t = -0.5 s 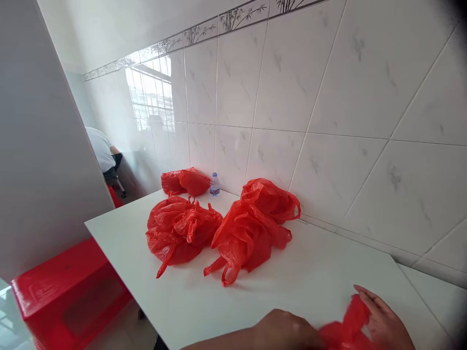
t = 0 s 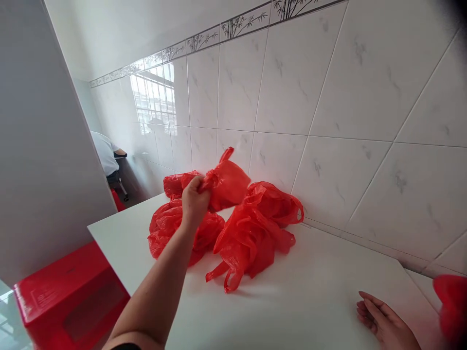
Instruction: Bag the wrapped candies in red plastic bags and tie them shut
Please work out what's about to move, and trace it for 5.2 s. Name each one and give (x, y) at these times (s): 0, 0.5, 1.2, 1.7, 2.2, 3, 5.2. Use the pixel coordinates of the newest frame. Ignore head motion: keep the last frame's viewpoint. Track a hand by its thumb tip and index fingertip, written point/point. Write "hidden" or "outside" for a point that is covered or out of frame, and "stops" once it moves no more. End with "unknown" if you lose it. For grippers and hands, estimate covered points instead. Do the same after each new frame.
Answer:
red plastic bag: (227, 184) (208, 215) (209, 210) stops
red plastic bag: hidden hidden (285, 247) (346, 268) (344, 319) (325, 287) (330, 294)
left hand: (207, 192)/(212, 186) (217, 209)/(216, 205) (262, 286)/(264, 264) (262, 249)/(259, 238) (279, 260)/(284, 249) (299, 294)/(297, 264) (279, 262)/(279, 260)
right hand: (362, 302)/(361, 295) (362, 298)/(359, 293) (294, 257)/(290, 248) (350, 293)/(344, 294) (372, 312)/(355, 315) (344, 323)/(347, 317) unknown

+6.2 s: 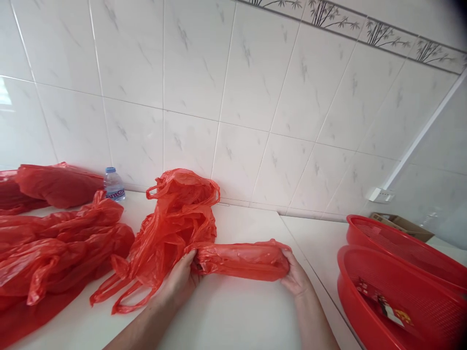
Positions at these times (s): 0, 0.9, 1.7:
red plastic bag: (242, 261) (241, 271) (238, 269)
left hand: (198, 251)/(202, 248) (220, 263)/(228, 258) (219, 260)/(225, 259)
right hand: (280, 246)/(272, 243) (254, 265)/(259, 238) (247, 279)/(242, 258)

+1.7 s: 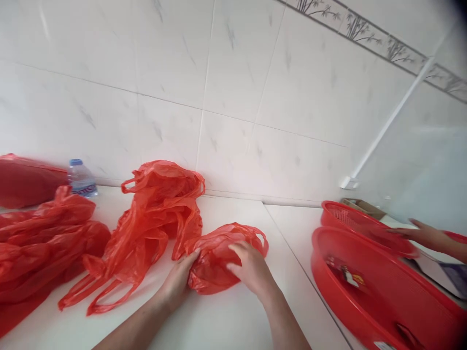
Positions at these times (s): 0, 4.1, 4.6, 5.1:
handful of red and yellow wrapped candies: (344, 271) hidden hidden (283, 232)

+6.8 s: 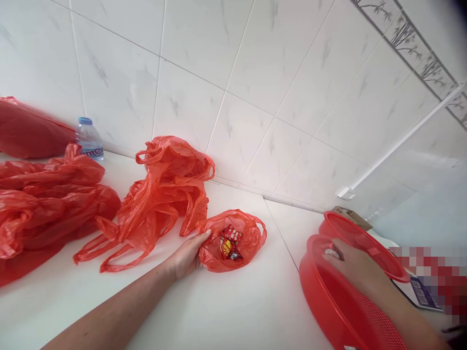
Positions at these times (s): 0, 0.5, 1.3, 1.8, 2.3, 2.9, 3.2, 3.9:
red plastic bag: (231, 242) (230, 243) (230, 234) (244, 231) (239, 250) (243, 255) (243, 251) (237, 254)
handful of red and yellow wrapped candies: (229, 240) (229, 240) (229, 240) (234, 242) (244, 244) hidden hidden hidden
left hand: (212, 232)/(221, 234) (212, 231)/(222, 234) (205, 219)/(204, 215) (207, 190)/(203, 194) (229, 200)/(226, 202) (246, 228)/(252, 221) (230, 219)/(240, 225) (232, 220)/(235, 229)
right hand: (327, 253)/(338, 263) (251, 219)/(257, 209) (263, 228)/(264, 238) (304, 193)/(299, 195) (285, 197)/(272, 207) (249, 206)/(251, 225) (262, 207)/(244, 215) (243, 220)/(242, 226)

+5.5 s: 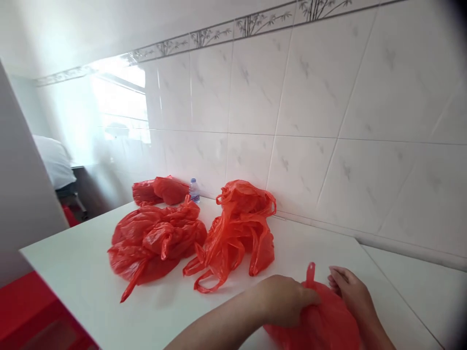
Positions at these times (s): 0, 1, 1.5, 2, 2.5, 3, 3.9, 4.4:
red plastic bag: (261, 249) (260, 239) (284, 239) (314, 249) (287, 274) (294, 289) (305, 281) (303, 274)
right hand: (332, 271)/(331, 271) (265, 270)/(262, 248) (302, 265)/(306, 260) (309, 283)/(303, 283) (295, 315)/(280, 294) (339, 273)/(350, 277) (337, 289)/(331, 290) (339, 285)/(330, 282)

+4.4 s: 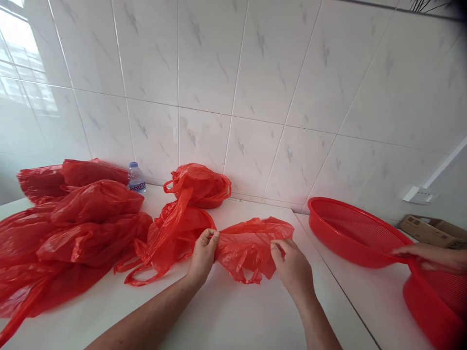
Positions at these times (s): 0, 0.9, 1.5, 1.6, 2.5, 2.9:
red plastic bag: (252, 247) (253, 278) (251, 265) (241, 271) (243, 270) (243, 280)
left hand: (220, 232)/(218, 241) (241, 269)/(248, 262) (232, 257)/(235, 259) (245, 275)/(250, 279) (225, 249)/(232, 238) (227, 249)/(227, 252)
right hand: (276, 249)/(271, 248) (229, 313)/(227, 310) (268, 273)/(263, 251) (257, 291)/(246, 259) (267, 269)/(259, 251) (280, 252)/(270, 241)

